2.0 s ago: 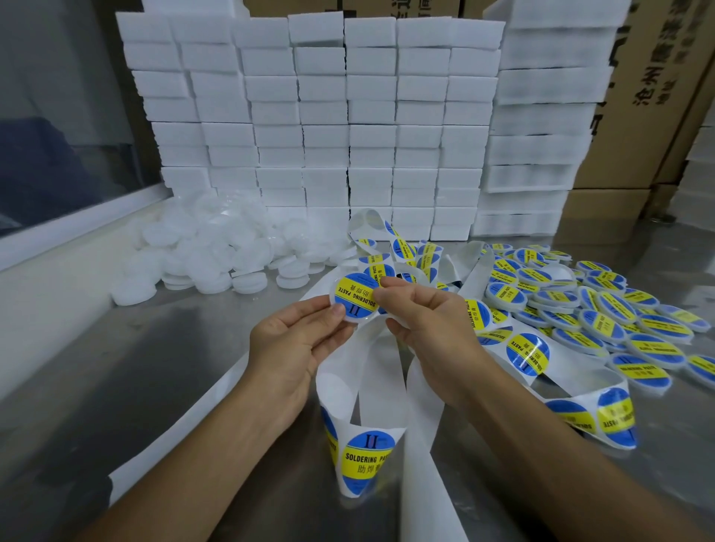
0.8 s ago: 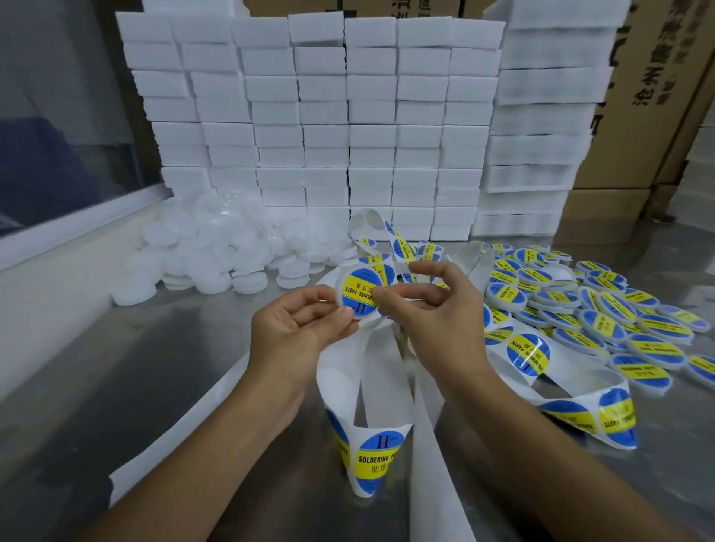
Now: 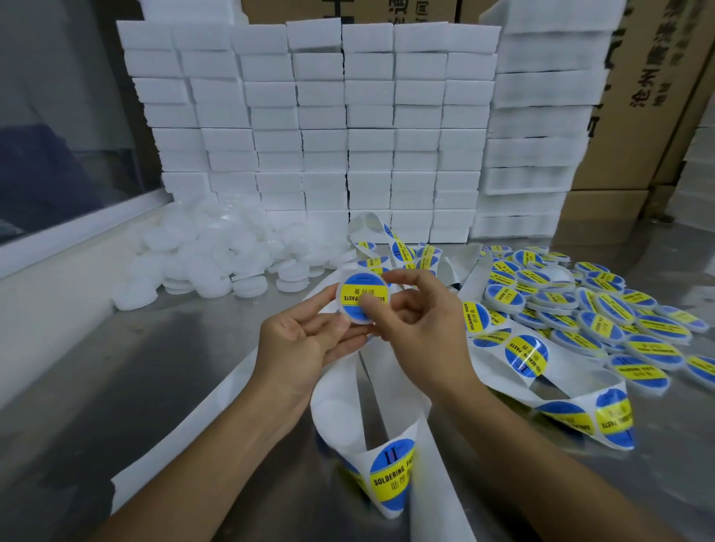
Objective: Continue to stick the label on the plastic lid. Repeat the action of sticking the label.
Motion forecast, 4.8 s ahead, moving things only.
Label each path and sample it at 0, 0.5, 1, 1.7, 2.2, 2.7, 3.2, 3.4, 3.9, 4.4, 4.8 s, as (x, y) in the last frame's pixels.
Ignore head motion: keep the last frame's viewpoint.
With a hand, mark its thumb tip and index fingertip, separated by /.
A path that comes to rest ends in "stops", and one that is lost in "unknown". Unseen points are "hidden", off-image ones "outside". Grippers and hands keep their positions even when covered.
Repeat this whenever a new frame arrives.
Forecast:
white backing strip with blue and yellow labels: (378, 447) (379, 462) (382, 469) (379, 476) (376, 476) (376, 444) (375, 351) (370, 337) (366, 330) (368, 326) (365, 321)
round white plastic lid: (363, 296) (371, 303) (360, 305) (357, 316) (348, 303) (375, 290) (468, 255) (519, 286) (526, 298) stops
round blue and yellow label: hidden hidden hidden hidden hidden hidden hidden hidden (381, 336) (364, 298) (364, 278)
left hand: (347, 316)/(347, 281) (351, 323)/(355, 287) (330, 313)/(345, 290) (331, 314)/(343, 303) (330, 309)/(329, 300) (388, 346)/(373, 312) (330, 340)/(336, 341) (329, 335)/(332, 336) (324, 323)/(322, 325) (318, 316)/(316, 315) (360, 311)/(358, 310)
right hand: (364, 295)/(379, 277) (358, 299)/(377, 284) (368, 306)/(370, 286) (373, 304)/(369, 301) (357, 312)/(365, 281) (362, 296)/(384, 272) (455, 252)/(473, 252) (500, 283)/(525, 282) (410, 286)/(427, 279) (385, 335)/(365, 300) (379, 323)/(363, 268)

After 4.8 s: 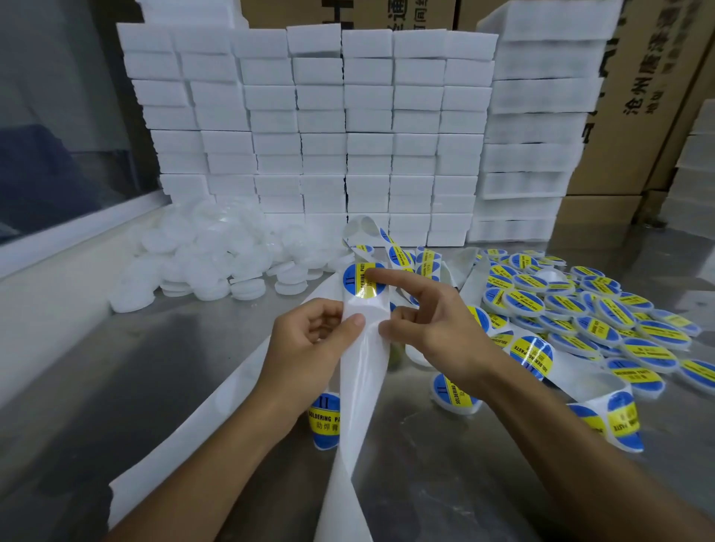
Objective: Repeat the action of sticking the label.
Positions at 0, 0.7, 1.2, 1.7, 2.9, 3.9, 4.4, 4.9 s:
white backing strip with blue and yellow labels: (365, 324) (363, 348) (369, 361) (370, 355) (349, 366) (351, 390) stops
round blue and yellow label: (364, 280) (354, 305) (360, 307) hidden (358, 294) (402, 261) (402, 255) (387, 257)
round white plastic lid: hidden hidden hidden hidden hidden hidden (287, 271) (368, 302)
left hand: (360, 314)/(358, 313) (356, 322)/(341, 344) (356, 332)/(336, 349) (357, 335)/(375, 317) (287, 287)/(295, 280) (285, 298)/(274, 301) (306, 275)/(293, 260) (382, 311)/(380, 280)
right hand: (378, 326)/(363, 271) (366, 320)/(362, 319) (368, 319)/(369, 319) (372, 312)/(372, 312) (370, 301)/(367, 287) (415, 271)/(416, 265) (413, 268)/(414, 260) (381, 289)/(398, 261)

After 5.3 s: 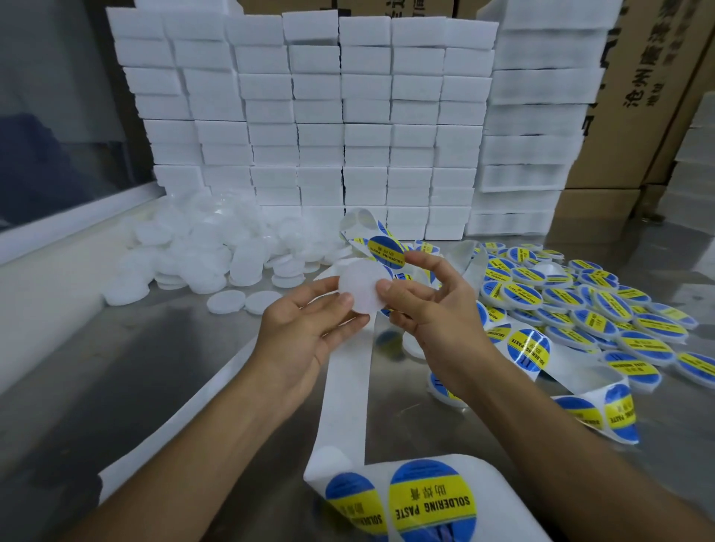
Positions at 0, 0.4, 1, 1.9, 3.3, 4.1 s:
round blue and yellow label: (387, 251) (388, 259) (366, 281) (354, 294) (373, 290) (370, 302)
round white plastic lid: (363, 286) (354, 289) (350, 291) (353, 295) (371, 292) (370, 302)
left hand: (349, 296)/(350, 280) (341, 304)/(339, 292) (338, 302)/(334, 290) (342, 305)/(335, 294) (367, 314)/(372, 278) (357, 319)/(370, 290)
right hand: (376, 282)/(398, 254) (402, 265)/(405, 262) (384, 280)/(385, 278) (368, 294)/(369, 289) (359, 292)/(381, 288) (386, 289)/(391, 295)

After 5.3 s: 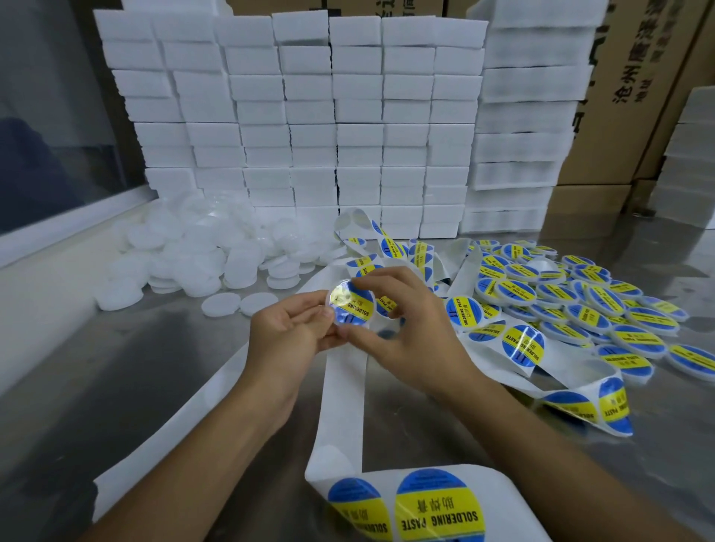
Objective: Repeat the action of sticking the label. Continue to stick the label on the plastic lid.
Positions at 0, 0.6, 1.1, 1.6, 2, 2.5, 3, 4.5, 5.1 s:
white backing strip with blue and yellow labels: (344, 386) (344, 386) (361, 357) (353, 342) (351, 323) (324, 335) (392, 334) (349, 318) (322, 351)
round blue and yellow label: (351, 303) (490, 269) hidden hidden hidden hidden hidden hidden hidden
round white plastic lid: (351, 303) (490, 269) (492, 275) hidden hidden hidden hidden hidden hidden
round blue and yellow label: hidden hidden hidden hidden (386, 464) (359, 425) (387, 318) (356, 296) (389, 262)
left hand: (328, 308)/(335, 296) (364, 351)/(344, 327) (340, 337)/(340, 288) (316, 297)/(288, 261) (352, 325)/(337, 294) (321, 298)/(316, 269) (389, 337)/(400, 339) (337, 308)/(350, 308) (330, 304)/(321, 306)
right hand: (340, 327)/(351, 282) (470, 272)/(484, 269) (475, 269)/(478, 266) (362, 365)/(347, 350) (378, 321)/(365, 266) (336, 383)/(334, 394) (369, 314)/(366, 302) (376, 293)/(374, 299) (401, 276)/(396, 277)

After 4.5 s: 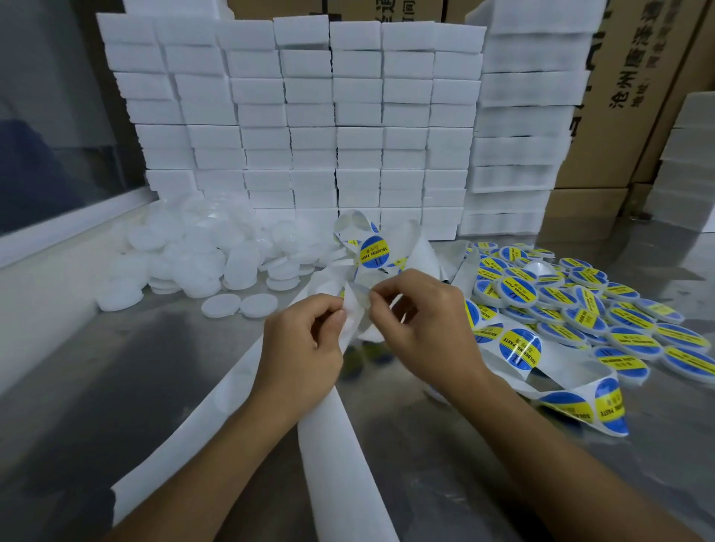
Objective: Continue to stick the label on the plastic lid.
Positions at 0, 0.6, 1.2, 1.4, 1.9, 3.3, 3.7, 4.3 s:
white backing strip with blue and yellow labels: (349, 318) (321, 351) (309, 348) (341, 383) stops
round blue and yellow label: (355, 297) (388, 263) (364, 270) (361, 274) (358, 277) (373, 248) (369, 256) (349, 286)
round white plastic lid: (258, 305) (258, 305) (258, 305) (258, 305) (264, 308) (356, 281) (347, 284) (346, 285)
left hand: (336, 309)/(350, 309) (330, 305)/(321, 307) (257, 294)/(268, 295) (259, 322)/(267, 311) (270, 312)/(251, 317) (334, 293)/(325, 275) (333, 300)/(328, 288) (329, 300)/(323, 291)
right hand: (376, 295)/(374, 301) (401, 277)/(395, 279) (384, 282)/(379, 280) (378, 283)/(372, 283) (375, 286)/(372, 285) (363, 289)/(383, 260) (377, 275)/(380, 266) (367, 286)/(367, 286)

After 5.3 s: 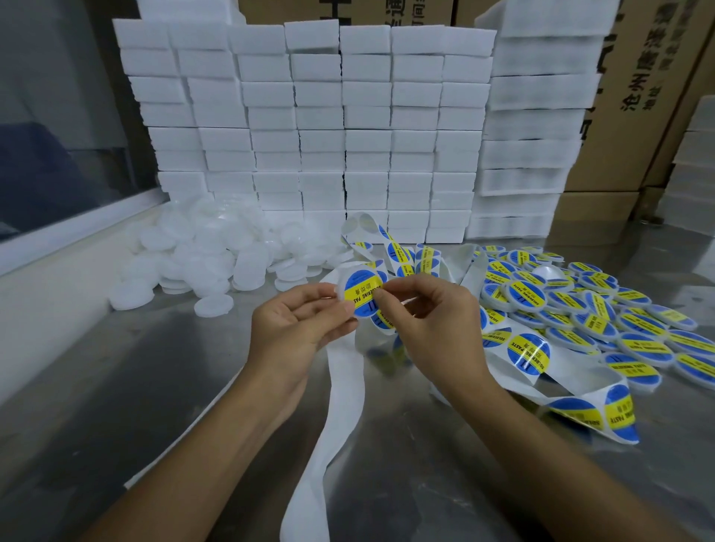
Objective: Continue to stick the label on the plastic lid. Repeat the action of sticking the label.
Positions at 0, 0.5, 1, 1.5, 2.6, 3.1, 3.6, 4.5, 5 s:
white backing strip with blue and yellow labels: (346, 382) (346, 382) (346, 382) (346, 382) (346, 382) (358, 382) (323, 366) (379, 335) (373, 333)
round blue and yellow label: (363, 292) (370, 289) (382, 298) (375, 309) (439, 277) hidden hidden hidden hidden
round white plastic lid: (361, 292) (369, 289) (380, 298) (375, 309) (439, 277) (507, 295) hidden hidden hidden
left hand: (352, 305)/(340, 292) (352, 302)/(365, 276) (363, 314)/(371, 282) (358, 311)/(362, 285) (397, 348)/(333, 346) (364, 398)/(352, 405) (316, 288)/(316, 295) (370, 323)/(383, 312) (362, 318)/(361, 313)
right hand: (378, 289)/(380, 289) (384, 278)/(385, 280) (392, 273)/(390, 294) (388, 282)/(399, 307) (422, 285)/(438, 270) (495, 299)/(509, 298) (329, 362)/(336, 378) (388, 282)/(382, 297) (372, 299)/(363, 292)

